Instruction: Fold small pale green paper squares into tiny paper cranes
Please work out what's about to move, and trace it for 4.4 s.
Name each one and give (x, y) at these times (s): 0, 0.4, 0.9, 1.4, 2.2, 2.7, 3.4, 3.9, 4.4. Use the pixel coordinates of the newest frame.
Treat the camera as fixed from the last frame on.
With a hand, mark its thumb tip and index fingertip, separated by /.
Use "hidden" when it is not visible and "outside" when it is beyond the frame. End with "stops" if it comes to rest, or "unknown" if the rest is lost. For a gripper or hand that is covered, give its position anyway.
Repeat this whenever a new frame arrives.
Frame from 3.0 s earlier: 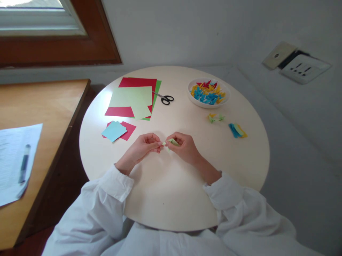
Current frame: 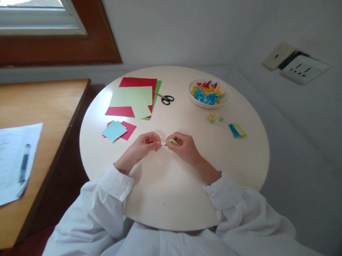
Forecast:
pale green paper crane: (168, 143) (169, 143) (169, 143) (169, 145) (165, 141) (164, 141) (164, 141) (161, 139) (161, 137)
left hand: (164, 144)/(161, 144) (165, 145)/(162, 144) (164, 145)/(162, 144) (165, 146)/(162, 144) (164, 140)/(158, 141) (164, 141)/(158, 141) (162, 143)/(159, 144) (164, 142)/(164, 134) (160, 139)/(162, 136)
right hand: (167, 143)/(168, 145) (166, 144)/(166, 146) (166, 144)/(166, 146) (167, 144)/(166, 147) (167, 139)/(166, 142) (167, 139)/(166, 143) (168, 139)/(166, 142) (167, 139)/(165, 141) (167, 139)/(167, 136)

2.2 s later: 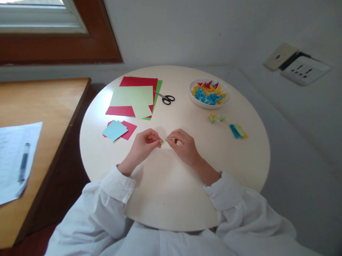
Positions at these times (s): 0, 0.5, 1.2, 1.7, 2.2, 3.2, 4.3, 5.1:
left hand: (165, 141)/(159, 141) (165, 141)/(159, 141) (163, 143)/(159, 144) (165, 142)/(165, 134) (161, 139)/(163, 136) stops

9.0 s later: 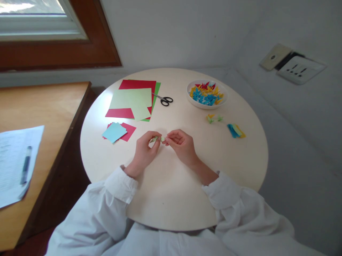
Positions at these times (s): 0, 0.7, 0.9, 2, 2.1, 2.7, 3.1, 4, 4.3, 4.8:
left hand: (159, 139)/(161, 137) (164, 142)/(164, 132) (163, 142)/(166, 135) (169, 142)/(166, 149) (169, 142)/(167, 147) (162, 140)/(165, 138) (161, 139)/(163, 139) stops

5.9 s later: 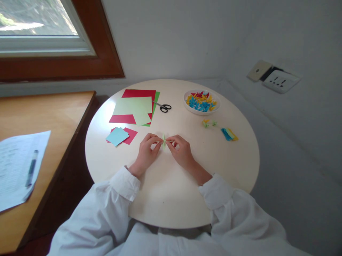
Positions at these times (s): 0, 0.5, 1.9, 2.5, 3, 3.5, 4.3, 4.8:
left hand: (160, 142)/(163, 142) (159, 140)/(161, 140) (165, 139)/(162, 136) (160, 136)/(160, 135) (161, 135)/(162, 138) stops
right hand: (167, 142)/(166, 142) (170, 140)/(167, 141) (167, 140)/(169, 137) (166, 143)/(167, 138) (170, 138)/(170, 138) (172, 137)/(172, 138) (174, 135)/(175, 136) (171, 137)/(171, 133)

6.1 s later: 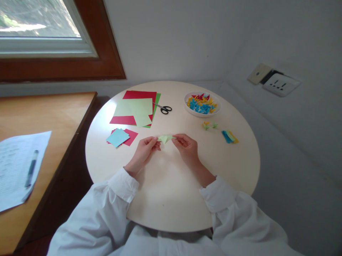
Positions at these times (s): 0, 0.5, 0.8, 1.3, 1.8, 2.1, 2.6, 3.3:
pale green paper crane: (165, 139) (166, 139) (166, 138) (166, 139) (167, 140) (167, 143) (166, 146) (166, 147)
left hand: (160, 137)/(160, 144) (158, 137)/(156, 149) (159, 138)/(154, 150) (157, 137)/(156, 148) (163, 142)/(162, 141) (164, 144)/(165, 144) (164, 144)/(164, 142) (164, 144)/(160, 145)
right hand: (172, 140)/(173, 138) (172, 140)/(173, 139) (172, 140)/(172, 133) (172, 140)/(171, 138) (172, 140)/(171, 139) (168, 143)/(168, 145) stops

